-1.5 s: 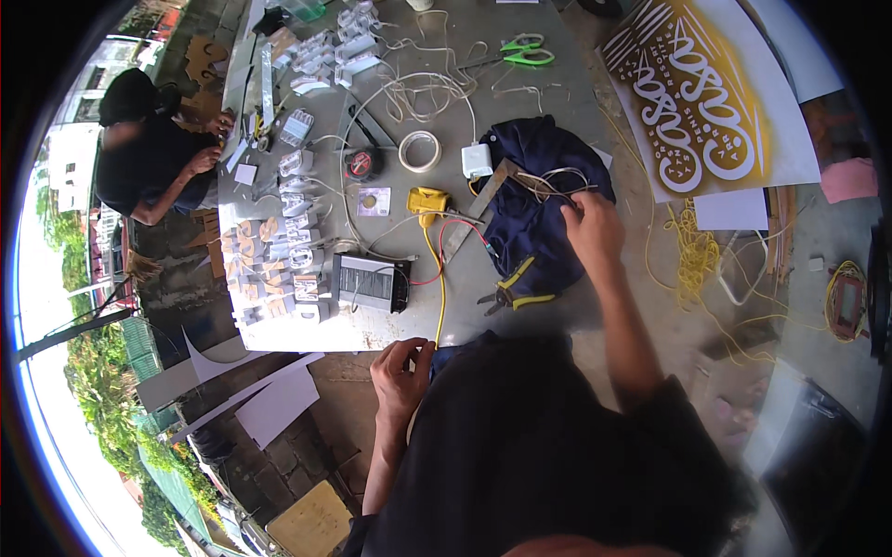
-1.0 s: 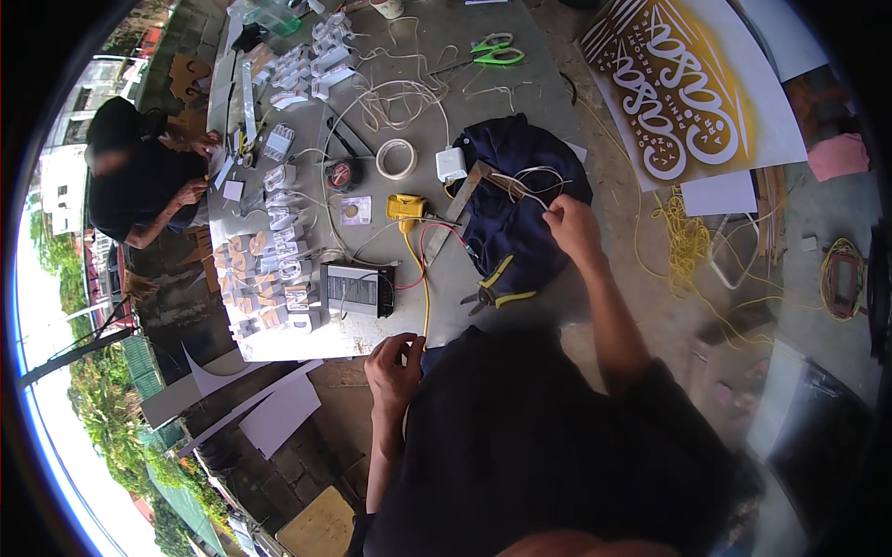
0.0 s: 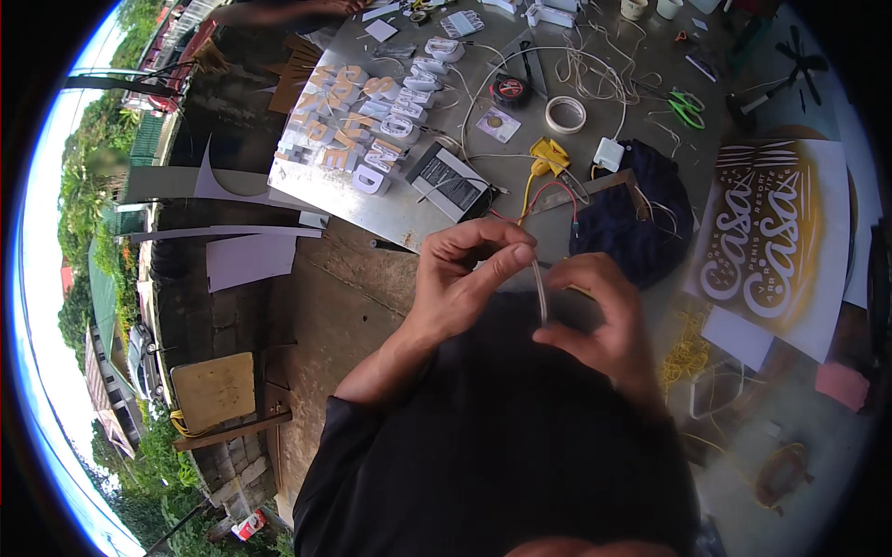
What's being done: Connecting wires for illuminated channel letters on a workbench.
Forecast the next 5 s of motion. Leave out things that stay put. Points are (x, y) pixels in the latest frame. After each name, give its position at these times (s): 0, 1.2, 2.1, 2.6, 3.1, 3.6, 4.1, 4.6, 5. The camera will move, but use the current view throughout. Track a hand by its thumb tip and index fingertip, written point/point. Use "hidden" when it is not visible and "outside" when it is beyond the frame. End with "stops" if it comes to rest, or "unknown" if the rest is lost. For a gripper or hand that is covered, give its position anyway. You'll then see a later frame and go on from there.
short white two-core wire: (539, 288) (340, 284) (333, 243) (331, 220) (337, 214) (343, 207) (350, 201) (346, 206) (338, 198)
left hand: (526, 253)/(527, 241) (351, 287)/(344, 276) (338, 267)/(331, 256) (328, 268)/(328, 258) (321, 270)/(328, 262) (341, 261)/(348, 251) (340, 256)/(342, 245) (338, 258)/(334, 251) (321, 261)/(326, 260)
right hand: (536, 323)/(555, 288) (357, 283)/(336, 269) (353, 269)/(326, 254) (351, 272)/(328, 258) (344, 276)/(325, 264) (360, 268)/(341, 250) (359, 268)/(338, 250) (356, 273)/(336, 257) (346, 278)/(325, 262)

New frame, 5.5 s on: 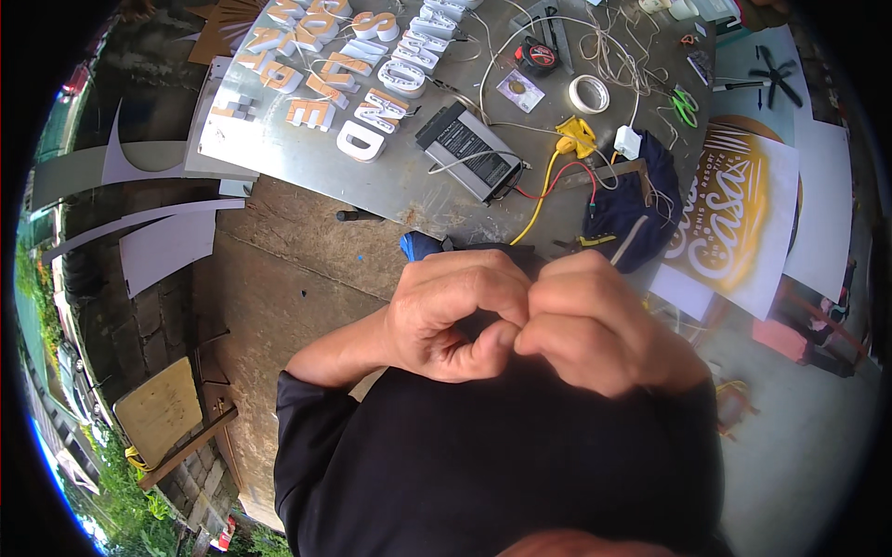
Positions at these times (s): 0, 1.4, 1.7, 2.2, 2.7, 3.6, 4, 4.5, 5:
short white two-core wire: (624, 245) (583, 252) (572, 261) (561, 269) (571, 269) (574, 258) (585, 279) (596, 276) (600, 241)
left hand: (519, 325)/(520, 314) (530, 335)/(524, 316) (527, 341)/(520, 319) (527, 345)/(517, 334) (527, 354)/(522, 342) (513, 344)/(514, 328) (531, 365)/(516, 348) (526, 370)/(517, 361) (517, 330)/(511, 315)
right hand: (525, 334)/(525, 323) (536, 330)/(552, 311) (535, 341)/(543, 331) (528, 354)/(532, 345) (520, 353)/(533, 359) (518, 351)/(519, 343) (520, 363)/(535, 365) (537, 382)/(538, 376) (526, 338)/(531, 333)

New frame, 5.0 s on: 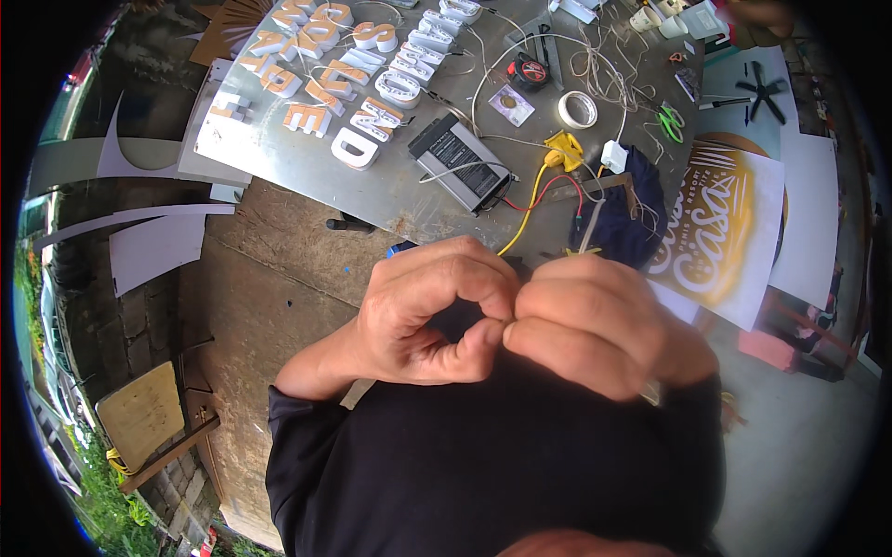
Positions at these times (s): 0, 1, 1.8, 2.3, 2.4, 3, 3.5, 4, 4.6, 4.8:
short white two-core wire: (590, 231) (533, 198) (523, 227) (509, 234) (522, 251) (524, 239) (525, 229) (475, 245) (515, 267) (515, 264)
left hand: (511, 317)/(505, 303) (518, 300)/(516, 295) (486, 325)/(515, 307) (498, 329)/(516, 324) (496, 331)/(517, 324) (494, 326)/(513, 311) (507, 305)/(514, 290) (474, 320)/(493, 306) (502, 304)/(504, 306) (505, 300)/(506, 287)
right hand: (519, 327)/(525, 319) (532, 313)/(536, 304) (531, 321)/(545, 320) (531, 337)/(543, 337) (530, 336)/(542, 336) (523, 318)/(527, 320) (518, 300)/(521, 300) (507, 312)/(517, 310) (513, 319)/(525, 317) (524, 311)/(532, 318)

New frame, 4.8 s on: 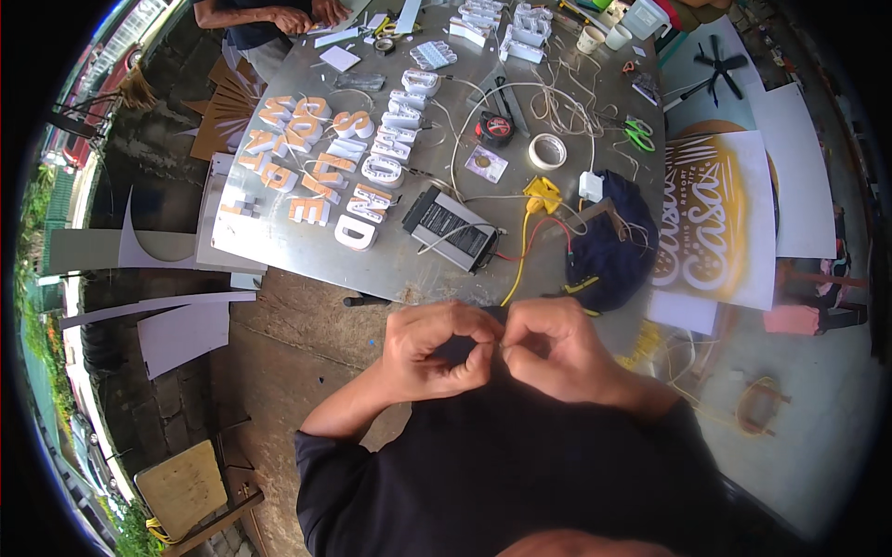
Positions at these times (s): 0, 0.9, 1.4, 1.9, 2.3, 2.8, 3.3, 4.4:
short white two-core wire: (492, 314) (484, 297) (472, 322) (498, 305) (485, 282) (481, 284) (476, 275) (535, 289)
left hand: (489, 345)/(486, 335) (491, 323)/(486, 323) (450, 312)/(450, 306) (482, 303)/(487, 291) (477, 278)/(493, 286) (469, 268)/(482, 277) (468, 271)/(478, 275) (535, 289)/(532, 294)
right hand: (507, 351)/(516, 356) (504, 339)/(514, 339) (503, 339)/(511, 338) (500, 325)/(508, 324) (500, 291)/(499, 278) (493, 281)/(494, 279) (498, 271)/(495, 269) (548, 274)/(541, 278)

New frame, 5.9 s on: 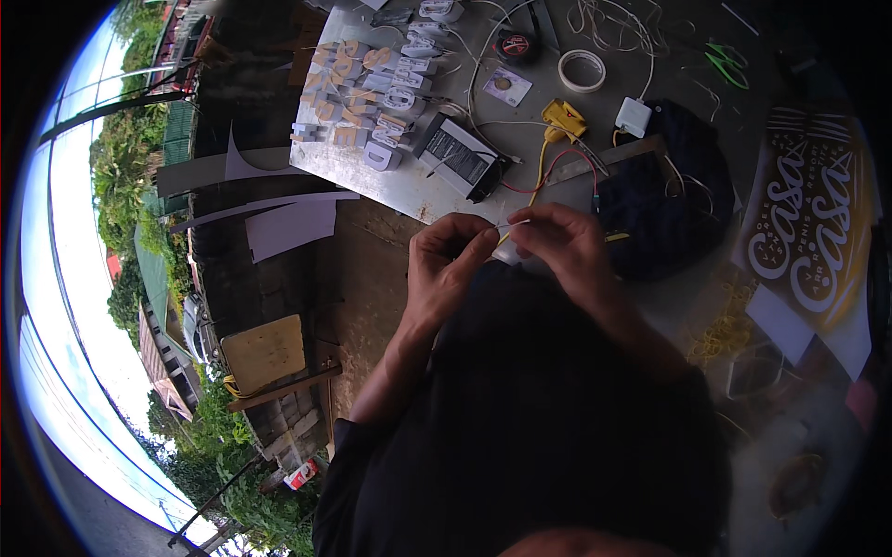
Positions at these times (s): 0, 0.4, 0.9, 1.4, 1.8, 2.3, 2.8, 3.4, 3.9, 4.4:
short white two-core wire: (507, 228) (495, 225) (481, 229) (499, 230) (496, 230) (494, 209) (464, 202) (449, 219) (477, 211) (474, 219)
left hand: (491, 232)/(492, 231) (488, 226)/(494, 226) (466, 218)/(482, 216) (493, 226)/(492, 229) (495, 235)/(493, 236) (477, 224)/(461, 211) (479, 208)/(493, 200) (402, 187)/(419, 178) (456, 161)/(469, 164) (469, 197)/(479, 187)
right hand: (521, 224)/(513, 215) (506, 228)/(507, 223) (496, 233)/(499, 231) (515, 210)/(510, 203) (500, 222)/(499, 221) (524, 204)/(519, 208) (526, 220)/(521, 224) (538, 217)/(528, 213) (494, 229)/(490, 232) (517, 225)/(510, 194)

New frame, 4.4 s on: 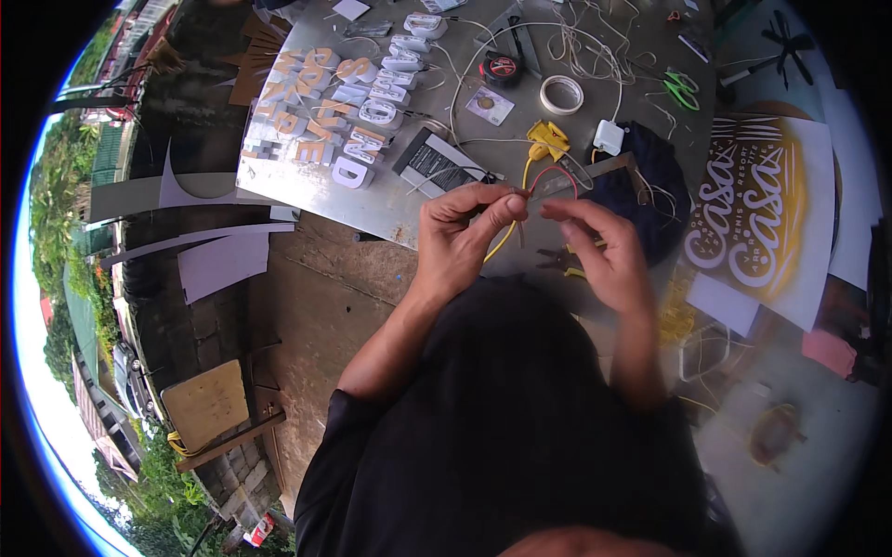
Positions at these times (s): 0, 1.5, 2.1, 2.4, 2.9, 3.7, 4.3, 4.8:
short white two-core wire: (520, 226) (515, 304) (573, 315) (578, 297) (582, 289) (573, 309) (565, 298) (544, 290)
left hand: (519, 203)/(522, 194) (505, 317)/(510, 307) (553, 324)/(560, 309) (562, 328)/(574, 309) (566, 343)/(572, 333) (559, 350)/(569, 341) (552, 344)/(564, 333) (533, 334)/(542, 326)
right hand: (558, 230)/(549, 202) (529, 309)/(527, 307) (578, 318)/(585, 311) (586, 319)/(594, 312) (582, 328)/(592, 326) (583, 334)/(590, 334) (582, 336)/(578, 332) (555, 322)/(562, 319)

